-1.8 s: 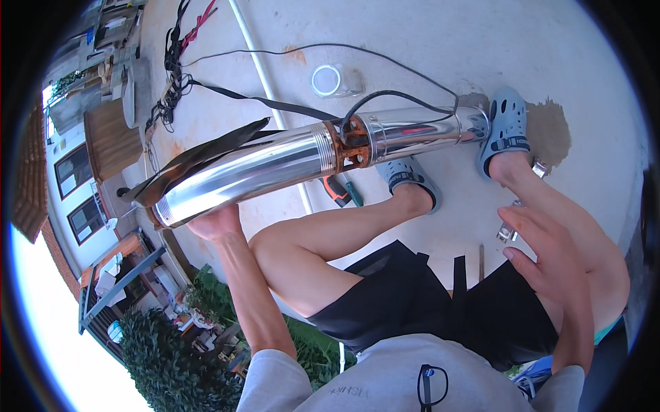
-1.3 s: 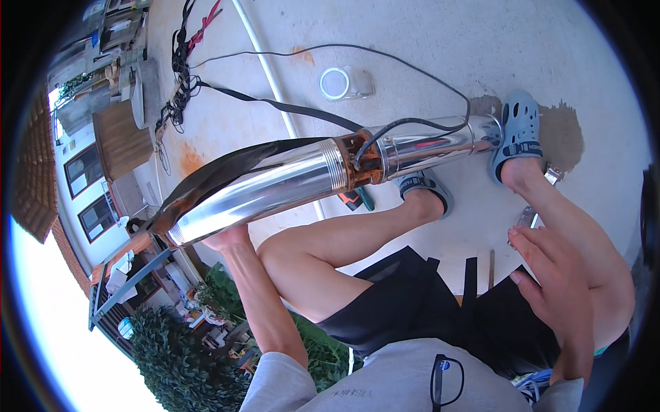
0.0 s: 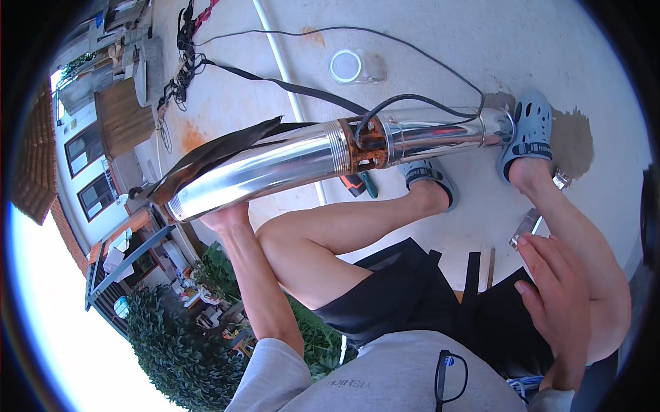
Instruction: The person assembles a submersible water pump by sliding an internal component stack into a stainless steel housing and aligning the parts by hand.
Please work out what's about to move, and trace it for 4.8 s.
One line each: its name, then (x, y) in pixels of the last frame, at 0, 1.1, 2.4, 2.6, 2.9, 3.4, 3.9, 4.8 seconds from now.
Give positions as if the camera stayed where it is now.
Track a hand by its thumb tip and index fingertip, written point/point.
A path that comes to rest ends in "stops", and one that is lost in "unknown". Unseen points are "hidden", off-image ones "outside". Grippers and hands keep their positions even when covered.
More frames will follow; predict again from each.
stainless steel submersible pump: (338, 147) (344, 148) (334, 115) (322, 125) (331, 143) (331, 149) (327, 146) (326, 155)
left hand: (189, 190)/(202, 165) (181, 195)/(193, 164) (191, 139)/(199, 111) (203, 150)/(209, 123) (228, 191)/(228, 152) (238, 193)/(237, 165) (224, 188)/(227, 158) (241, 199)/(243, 170)
right hand: (525, 286)/(525, 243) (524, 284)/(523, 244) (499, 151)/(489, 86) (443, 137)/(417, 73) (413, 157)/(395, 111) (408, 156)/(395, 113) (405, 154)/(390, 111) (388, 161)/(355, 147)

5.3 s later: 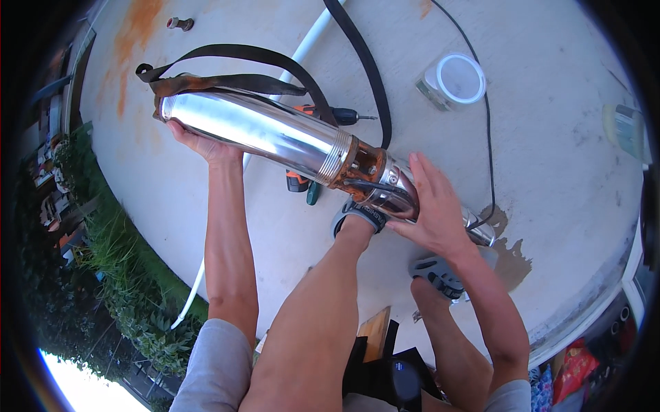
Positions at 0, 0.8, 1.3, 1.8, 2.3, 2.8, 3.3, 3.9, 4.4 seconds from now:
stainless steel submersible pump: (327, 157) (331, 146) (361, 146) (391, 165) (389, 187) (386, 184) stops
left hand: (165, 126)/(189, 90) (174, 112)/(202, 79) (208, 113)/(243, 83) (224, 114)/(261, 79) (245, 139)/(261, 123) (264, 141)/(273, 150) (360, 200)/(371, 161) (359, 194)/(371, 166) (359, 190)/(374, 164)
right hand: (397, 221)/(407, 160) (414, 216)/(416, 154) (445, 223)/(448, 162) (456, 229)/(462, 174) (448, 234)/(445, 183) (449, 228)/(446, 181) (435, 225)/(449, 181) stops

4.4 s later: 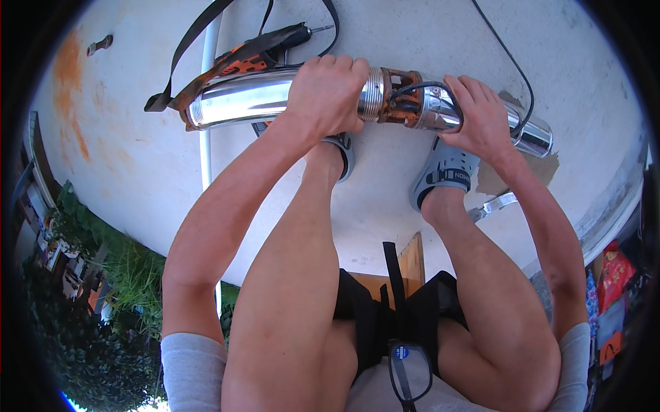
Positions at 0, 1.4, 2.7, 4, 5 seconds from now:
right hand: (448, 125)/(449, 78) (451, 123)/(446, 66) (451, 123)/(447, 67) (452, 112)/(456, 60) outside

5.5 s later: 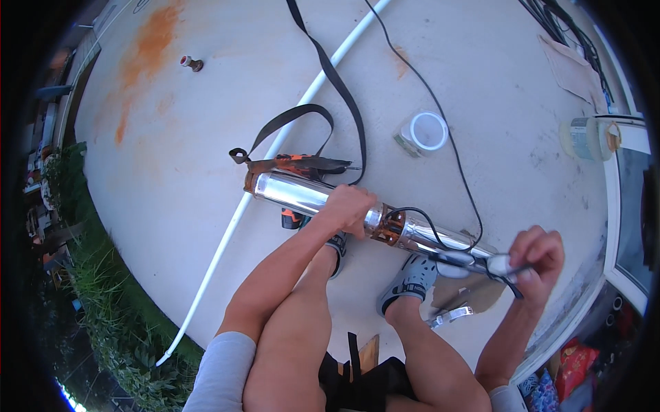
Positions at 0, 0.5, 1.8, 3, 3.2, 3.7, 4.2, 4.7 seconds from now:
stainless steel submersible pump: (373, 220) (373, 217) (380, 218) (384, 217) (404, 226) stops
black-framed eyeglasses: (469, 266) (415, 256) (412, 240) (408, 244) (408, 242) (423, 280) (435, 384) hidden
left hand: (360, 234)/(366, 207) (361, 226)/(363, 203) (345, 226)/(371, 198) (359, 223)/(383, 190) (392, 243)/(405, 221) (377, 288)/(376, 265) outside (338, 381)/(346, 380)
right hand: (521, 279)/(531, 262) (481, 243)/(493, 233) (446, 229)/(451, 227) (436, 242)/(445, 238) (439, 241)/(446, 237) (488, 294)/(502, 281) (507, 376)/(533, 353) (523, 355)/(537, 327)

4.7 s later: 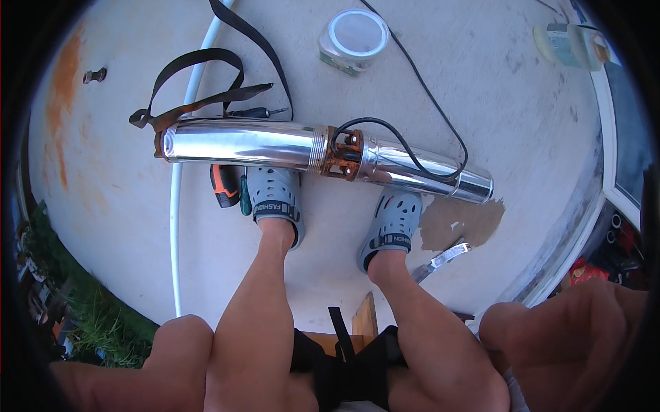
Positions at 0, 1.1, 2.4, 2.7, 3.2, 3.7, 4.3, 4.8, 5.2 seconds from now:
stainless steel submersible pump: (324, 150) (323, 151) (326, 163) (326, 164) (326, 166) (325, 165) (324, 165) stops
right hand: (594, 354)/(616, 299) (396, 158)/(387, 128) (376, 194)/(369, 138) (374, 196)/(369, 142) stops

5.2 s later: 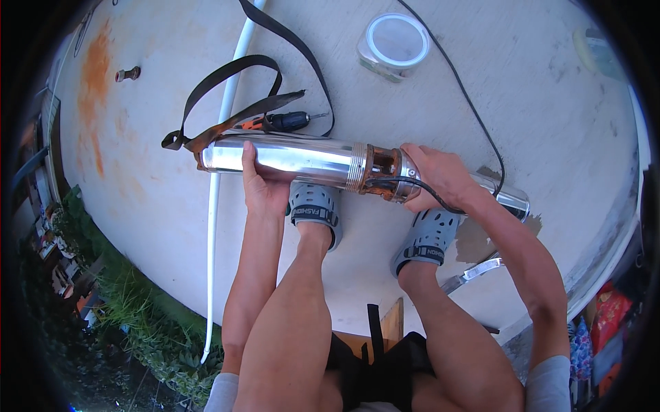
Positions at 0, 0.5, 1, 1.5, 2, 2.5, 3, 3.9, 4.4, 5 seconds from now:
stainless steel submersible pump: (359, 168) (351, 190) (524, 283) hidden outside (614, 308) (600, 271) (599, 275) (598, 278) (592, 281)
left hand: (247, 142)/(262, 140) (107, 190)/(135, 137) unknown
right hand: (413, 203)/(408, 153) (426, 230)/(429, 160) (462, 244)/(489, 164) unknown

